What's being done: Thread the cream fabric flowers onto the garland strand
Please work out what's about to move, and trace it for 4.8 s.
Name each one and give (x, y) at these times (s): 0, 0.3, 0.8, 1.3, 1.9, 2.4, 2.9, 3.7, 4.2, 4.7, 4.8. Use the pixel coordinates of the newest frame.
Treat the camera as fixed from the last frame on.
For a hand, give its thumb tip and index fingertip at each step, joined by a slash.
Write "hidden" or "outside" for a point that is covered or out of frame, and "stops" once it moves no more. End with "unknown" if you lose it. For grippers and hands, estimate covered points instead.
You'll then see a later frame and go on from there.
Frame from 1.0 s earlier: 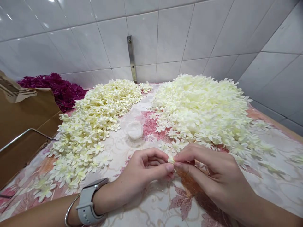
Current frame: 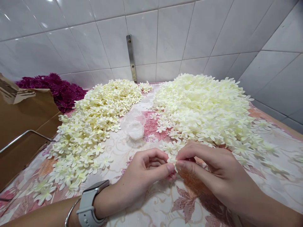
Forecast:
left hand: (182, 166)/(174, 164) (178, 161)/(171, 161) (178, 160)/(171, 161) (181, 165)/(173, 163) (176, 161)/(170, 163) (176, 160)/(169, 163) (178, 167)/(171, 163) (173, 158)/(169, 165) (179, 166)/(173, 165) (176, 161)/(173, 163) (176, 163)/(174, 165)
right hand: (180, 159)/(179, 169) (180, 149)/(179, 156) (184, 141)/(187, 145) (183, 161)/(179, 169) (180, 161)/(178, 168) (183, 156)/(180, 154) (182, 157)/(181, 166) (189, 146)/(185, 146) (182, 161)/(178, 168) (180, 159)/(182, 161) (178, 162)/(184, 168)

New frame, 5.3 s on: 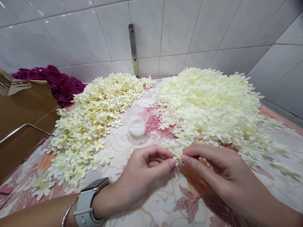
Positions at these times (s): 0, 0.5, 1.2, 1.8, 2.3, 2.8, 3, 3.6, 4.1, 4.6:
cream fabric flower: (178, 156) (174, 157) (177, 159) (175, 160) (177, 160) (178, 159) (177, 159) (179, 162) (188, 166) (192, 176)
left hand: (183, 163)/(179, 163) (175, 157)/(172, 162) (180, 163)/(179, 165) (176, 161)/(171, 165) (176, 164)/(174, 167) (177, 164)/(178, 167) (177, 164)/(177, 167) (174, 159)/(173, 166) (183, 171)/(186, 172) (189, 186)/(192, 186)
right hand: (183, 158)/(181, 169) (182, 158)/(187, 161) (181, 159)/(181, 172) (185, 154)/(191, 170) (179, 164)/(190, 177) (179, 160)/(195, 181) (179, 161)/(195, 182) (177, 163)/(191, 177) (175, 169)/(206, 177) (173, 189)/(212, 183)

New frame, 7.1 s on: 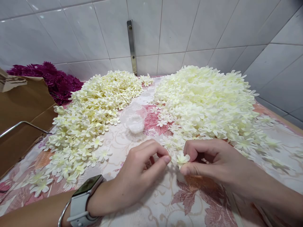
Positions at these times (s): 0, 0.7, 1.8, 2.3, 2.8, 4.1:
cream fabric flower: (182, 160) (175, 156) (178, 166) (195, 146) hidden hidden
cream fabric flower: hidden hidden hidden hidden (174, 150) (172, 158)
left hand: (168, 157)/(168, 166) (173, 161)/(173, 161) (172, 165)/(174, 175) (162, 154)/(162, 162) (165, 155)/(164, 155) (167, 156)/(167, 162)
right hand: (173, 167)/(197, 171) (174, 159)/(178, 171) (173, 170)/(188, 178) (190, 150)/(206, 159) (176, 153)/(183, 164) (173, 165)/(174, 165)

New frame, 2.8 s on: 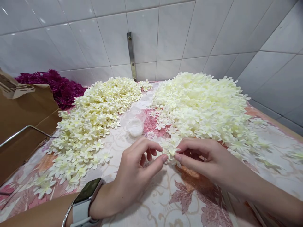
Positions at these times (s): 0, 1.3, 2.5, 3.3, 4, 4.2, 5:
cream fabric flower: (171, 151) (169, 159) (165, 152) (170, 154) (174, 166) (180, 148) hidden
left hand: (163, 156)/(162, 156) (164, 156)/(165, 162) (162, 149)/(160, 158) (167, 153)/(165, 162) (172, 164)/(171, 173) (165, 150)/(162, 159) (169, 175)/(187, 163)
right hand: (173, 154)/(179, 164) (170, 165)/(172, 166) (186, 139)/(176, 133) (172, 158)/(179, 172) (174, 166)/(187, 180) (185, 142)/(196, 156) (197, 149)/(161, 143)

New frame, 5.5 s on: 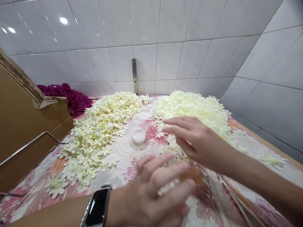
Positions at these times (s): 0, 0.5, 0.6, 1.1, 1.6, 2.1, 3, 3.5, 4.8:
white cotton wad: (138, 137) (139, 137) (139, 137) (138, 136) (135, 129) (133, 124) (133, 127) (132, 126) (148, 141)
left hand: (183, 202)/(191, 184) (184, 214)/(197, 209) (183, 214)/(198, 209) (188, 216)/(198, 209) (137, 126)/(139, 120) (133, 121)/(133, 130) (114, 111)/(115, 107) (116, 112)/(117, 108) (158, 139)/(165, 139)
right hand: (177, 133)/(161, 134) (130, 140)/(131, 137) (133, 141)/(134, 138) (132, 137)/(133, 136) (136, 127)/(136, 128) (130, 116)/(130, 119) (139, 128)/(131, 134) (135, 126)/(130, 133) (159, 144)/(152, 138)

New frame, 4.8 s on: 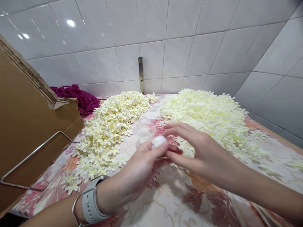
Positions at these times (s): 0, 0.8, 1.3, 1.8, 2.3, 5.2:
white cotton wad: (159, 142) (148, 118) (150, 120) (151, 120) (195, 141) (207, 138)
left hand: (170, 140)/(178, 141) (155, 104)/(146, 117) (154, 109)/(148, 117) (157, 109)/(150, 116) (204, 148)/(202, 135) (242, 212)/(218, 146)
right hand: (171, 146)/(163, 139) (194, 132)/(187, 130) (193, 133)/(187, 132) (194, 132)/(187, 133) (190, 162)/(185, 173) (207, 141)/(207, 151)

